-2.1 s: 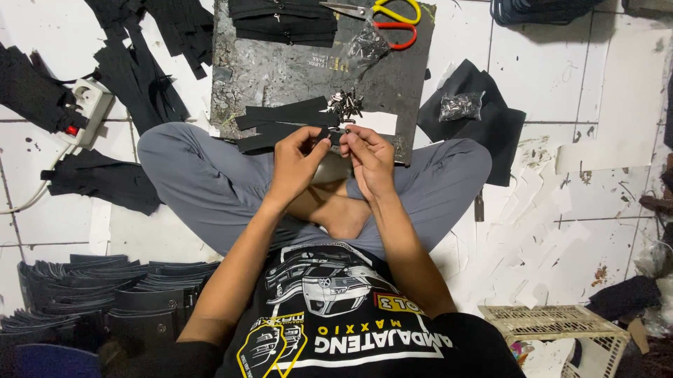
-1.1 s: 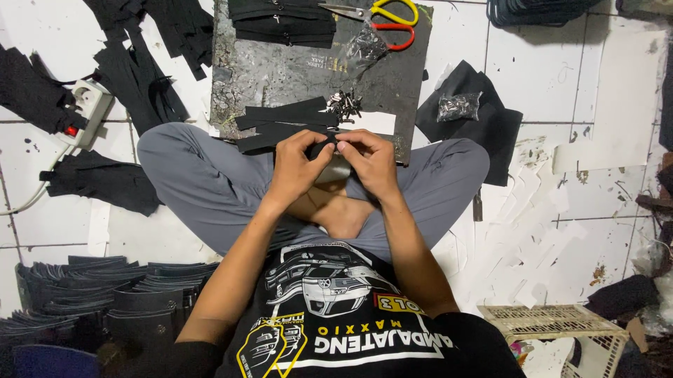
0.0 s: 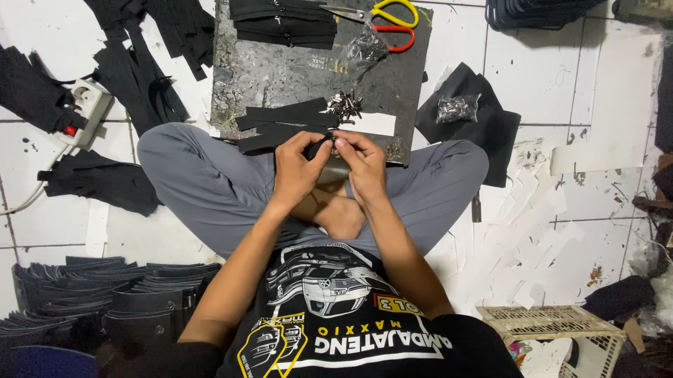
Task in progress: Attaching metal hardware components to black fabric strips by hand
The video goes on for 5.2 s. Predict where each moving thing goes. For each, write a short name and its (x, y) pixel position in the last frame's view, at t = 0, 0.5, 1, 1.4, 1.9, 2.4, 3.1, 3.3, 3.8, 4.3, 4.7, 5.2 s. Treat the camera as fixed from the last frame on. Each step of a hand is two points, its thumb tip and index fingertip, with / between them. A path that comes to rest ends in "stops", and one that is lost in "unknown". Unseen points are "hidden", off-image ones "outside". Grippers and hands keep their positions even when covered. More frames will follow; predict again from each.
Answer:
black zipper strip: (318, 146) (317, 146) (323, 142) (328, 148) (329, 145) stops

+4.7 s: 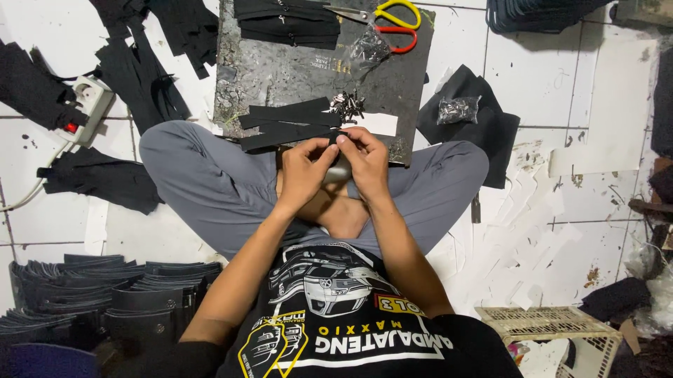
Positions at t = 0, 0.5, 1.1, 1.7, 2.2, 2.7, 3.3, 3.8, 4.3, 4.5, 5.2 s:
black zipper strip: (333, 144) (331, 141) (314, 136) (314, 134) (318, 130) (325, 138) (314, 139) (308, 140) (297, 111) (297, 63) (293, 24)
small metal zipper slider: hidden hidden (313, 138) (319, 135) (326, 132) (322, 135) (317, 139) (310, 137) (307, 111) (303, 93) (292, 30)
left hand: (334, 148)/(336, 146) (327, 136)/(328, 135) (287, 118)/(290, 118) (292, 122)/(294, 124) (302, 125)/(297, 108) (293, 128)/(295, 112) (309, 131)/(305, 137) (293, 119)/(286, 125) (276, 112)/(270, 109) (269, 67)/(270, 69) (288, 67)/(284, 33)
right hand: (340, 140)/(339, 139) (334, 148)/(333, 144) (333, 152)/(333, 144) (324, 152)/(324, 150) (346, 146)/(337, 133) (337, 150)/(335, 146) (322, 147)/(316, 143) (323, 144)/(315, 138) (344, 122)/(343, 112) (345, 77)/(344, 68) (320, 65)/(315, 47)

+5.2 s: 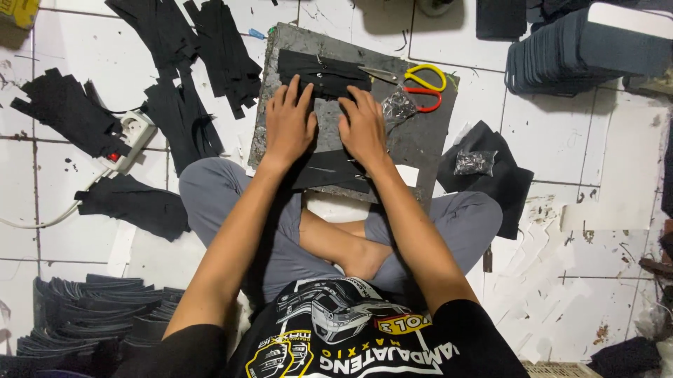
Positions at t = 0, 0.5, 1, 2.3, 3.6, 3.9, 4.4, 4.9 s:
black zipper strip: (327, 165) (335, 175) (348, 195) (347, 195) (352, 190) (360, 193) (353, 199) (361, 198)
left hand: (312, 113)/(312, 85) (315, 167)/(312, 159) (323, 171)/(330, 183) (353, 190)/(352, 179) (352, 187)/(346, 171) (338, 180)/(352, 183) (353, 185)/(356, 185) (353, 191)/(354, 190)
right hand: (342, 114)/(339, 99) (346, 173)/(347, 159) (353, 182)/(353, 181) (365, 180)/(363, 178) (365, 185)/(363, 180) (376, 184)/(374, 179) (372, 184)/(372, 176) (360, 191)/(362, 183)

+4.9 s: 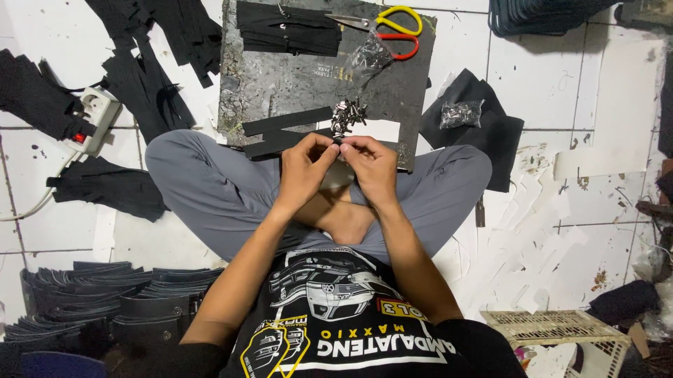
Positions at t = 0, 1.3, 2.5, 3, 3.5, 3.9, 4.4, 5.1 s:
right hand: (342, 150)/(343, 141) (350, 147)/(351, 138) (346, 147)/(344, 142) (346, 148)/(340, 144) (345, 147)/(339, 142) (332, 160)/(333, 157) (340, 146)/(341, 142) (343, 146)/(343, 142)

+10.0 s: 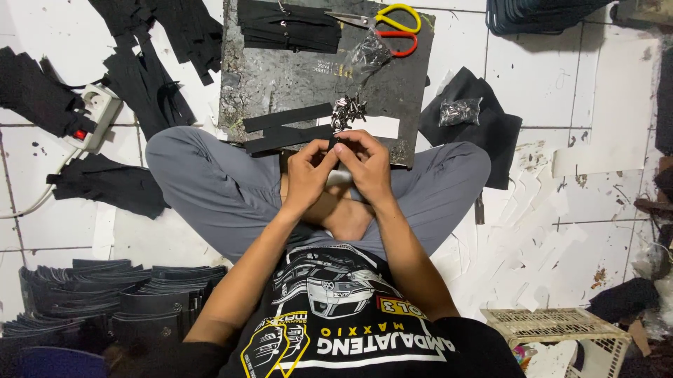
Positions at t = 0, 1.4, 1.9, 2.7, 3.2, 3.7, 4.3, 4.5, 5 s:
black zipper strip: (335, 147) (336, 150) (336, 149) (317, 136) stops
left hand: (337, 152)/(339, 153) (335, 151)/(338, 152) (335, 152)/(338, 153) (289, 123)/(292, 122) (288, 124)/(291, 124) (309, 129)/(309, 129) (305, 130)/(294, 112) (299, 129)/(287, 110) (289, 127)/(281, 110)
right hand: (333, 148)/(334, 140) (339, 146)/(338, 144) (337, 143)/(335, 142) (334, 155)/(333, 144) (341, 151)/(339, 133) (331, 146)/(329, 146) (345, 145)/(340, 143) (345, 143)/(341, 146) (346, 139)/(345, 136)

